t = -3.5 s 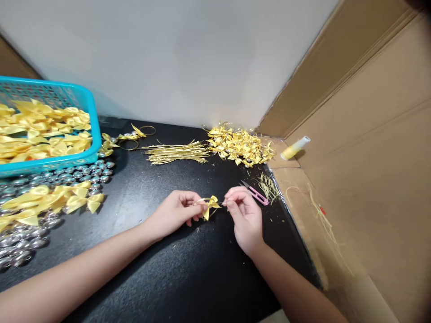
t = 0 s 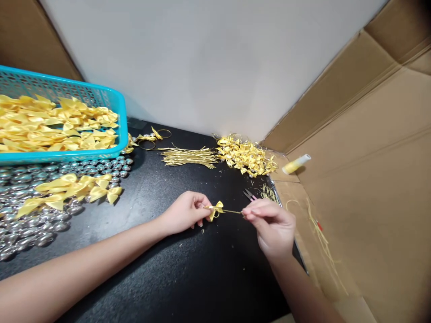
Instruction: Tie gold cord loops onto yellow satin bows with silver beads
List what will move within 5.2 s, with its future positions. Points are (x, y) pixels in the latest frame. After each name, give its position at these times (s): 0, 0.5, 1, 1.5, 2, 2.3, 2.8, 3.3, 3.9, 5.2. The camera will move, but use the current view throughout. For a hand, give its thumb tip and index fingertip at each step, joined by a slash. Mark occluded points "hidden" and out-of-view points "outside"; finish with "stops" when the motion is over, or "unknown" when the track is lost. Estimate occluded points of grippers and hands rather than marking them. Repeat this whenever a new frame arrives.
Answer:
yellow satin bow with gold cord and silver bead: (216, 210) (218, 208) (220, 209) (218, 211) (218, 212) (218, 213) (217, 213) (217, 213) (216, 207) (203, 190)
left hand: (213, 212)/(211, 216) (218, 211)/(217, 214) (221, 213)/(216, 219) (220, 213)/(214, 221) (216, 215)/(213, 221) (215, 217)/(213, 222) (215, 218)/(211, 222) (216, 217)/(210, 222) (215, 210)/(210, 216) (200, 183)/(197, 175)
right hand: (242, 214)/(252, 215) (238, 205)/(244, 203) (239, 201)/(244, 199) (247, 206)/(255, 205) (248, 201)/(254, 201) (246, 193)/(249, 193) (246, 182)/(248, 182) (263, 182)/(266, 181) (247, 184)/(243, 172) (208, 148)/(212, 144)

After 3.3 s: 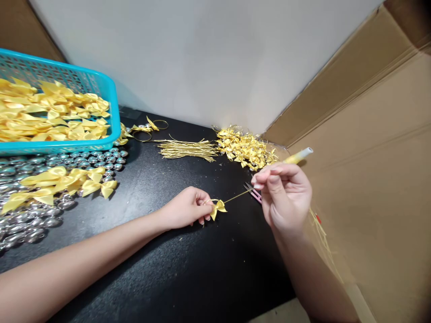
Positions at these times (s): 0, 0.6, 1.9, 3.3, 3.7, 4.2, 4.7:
yellow satin bow with gold cord and silver bead: (218, 207) (217, 201) (203, 184) (204, 167) (200, 160) (193, 164) (189, 165)
left hand: (216, 211)/(210, 216) (215, 204)/(210, 210) (200, 177)/(197, 168) (214, 165)/(208, 170) (203, 146)/(199, 161) (192, 151)/(191, 169) (193, 153)/(193, 171)
right hand: (269, 175)/(272, 175) (251, 178)/(248, 165) (209, 138)/(212, 135) (207, 146)/(207, 147) (205, 150)/(202, 149) (204, 145)/(207, 151) (207, 144)/(210, 147)

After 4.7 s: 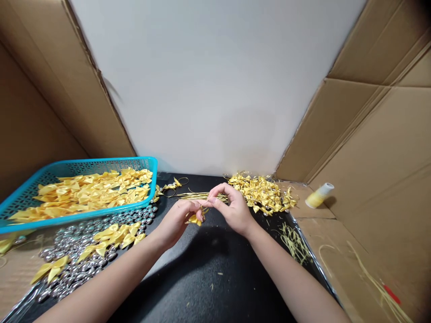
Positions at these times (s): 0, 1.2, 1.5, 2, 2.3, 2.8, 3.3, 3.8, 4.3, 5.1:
yellow satin bow with gold cord and silver bead: (195, 218) (198, 217) (201, 212) (209, 222) (213, 226) (213, 232) stops
left hand: (200, 207)/(199, 222) (201, 204)/(201, 218) (202, 200)/(206, 212) (206, 227)/(216, 209) (204, 256)/(217, 227) (197, 246)/(207, 235) (212, 232)/(214, 229) (216, 234)/(214, 238) (212, 233)/(211, 234) (216, 230)/(212, 233)
right hand: (209, 198)/(212, 200) (207, 202)/(210, 200) (203, 206)/(204, 202) (209, 205)/(214, 208) (212, 213)/(217, 215) (211, 217)/(215, 219) (211, 225)/(214, 226) (214, 225)/(216, 228) (218, 216)/(220, 218) (216, 215)/(217, 218)

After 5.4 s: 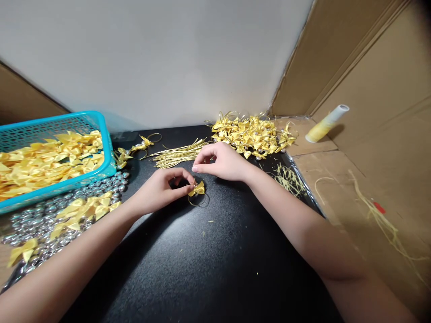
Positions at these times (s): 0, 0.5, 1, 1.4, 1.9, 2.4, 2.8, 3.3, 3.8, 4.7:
left hand: (194, 186)/(192, 187) (188, 191)/(193, 184) (188, 188)/(187, 188) (191, 195)/(192, 193) (191, 191)/(191, 196) (189, 190)/(189, 194) (187, 190)/(186, 189) (191, 198)/(188, 202) (181, 198)/(179, 202) (188, 208)/(179, 206)
right hand: (193, 170)/(196, 171) (189, 167)/(194, 168) (192, 168)/(197, 170) (195, 177)/(198, 179) (194, 179)/(197, 179) (193, 182)/(196, 183) (192, 182)/(196, 183) (191, 182)/(197, 182) (191, 183)/(196, 189) (186, 176)/(190, 179)

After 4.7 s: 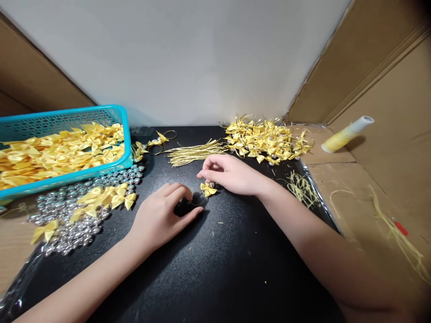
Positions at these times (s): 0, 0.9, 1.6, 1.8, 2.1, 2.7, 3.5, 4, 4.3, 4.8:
yellow satin bow with gold cord and silver bead: (208, 188) (209, 189) (209, 187) (211, 187) (212, 190) (218, 198) (222, 202) stops
left hand: (199, 207)/(190, 204) (208, 182)/(206, 185) (205, 183)/(200, 186) (205, 183)/(196, 187) (206, 186)/(202, 187) (214, 197)/(213, 181) (215, 199)/(209, 187) (216, 201)/(211, 189) (210, 198)/(209, 190) (215, 197)/(215, 190)
right hand: (201, 175)/(206, 177) (204, 166)/(208, 170) (206, 164)/(210, 164) (207, 163)/(210, 164) (204, 160)/(210, 162) (199, 156)/(207, 158) (204, 145)/(211, 148) (207, 141)/(214, 145) (212, 139)/(219, 143) (209, 143)/(217, 146)

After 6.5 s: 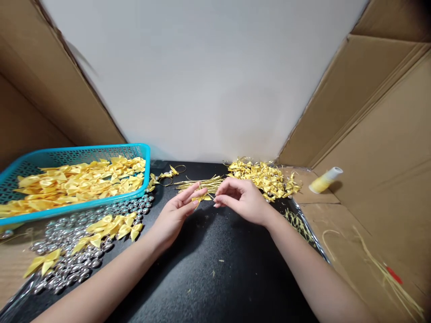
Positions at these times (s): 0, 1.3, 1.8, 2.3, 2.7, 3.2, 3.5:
yellow satin bow with gold cord and silver bead: (199, 196) (185, 217) (203, 209) (206, 213) (203, 214) stops
left hand: (202, 200)/(200, 183) (191, 200)/(192, 203) (208, 205)/(207, 196) (208, 203)/(209, 208) (205, 203)/(204, 210) (202, 205)/(207, 211) (201, 206)/(207, 210)
right hand: (216, 199)/(220, 199) (222, 184)/(228, 183) (210, 206)/(214, 205) (210, 196)/(208, 190) (206, 205)/(205, 203) (205, 201)/(201, 204) (208, 202)/(199, 200)

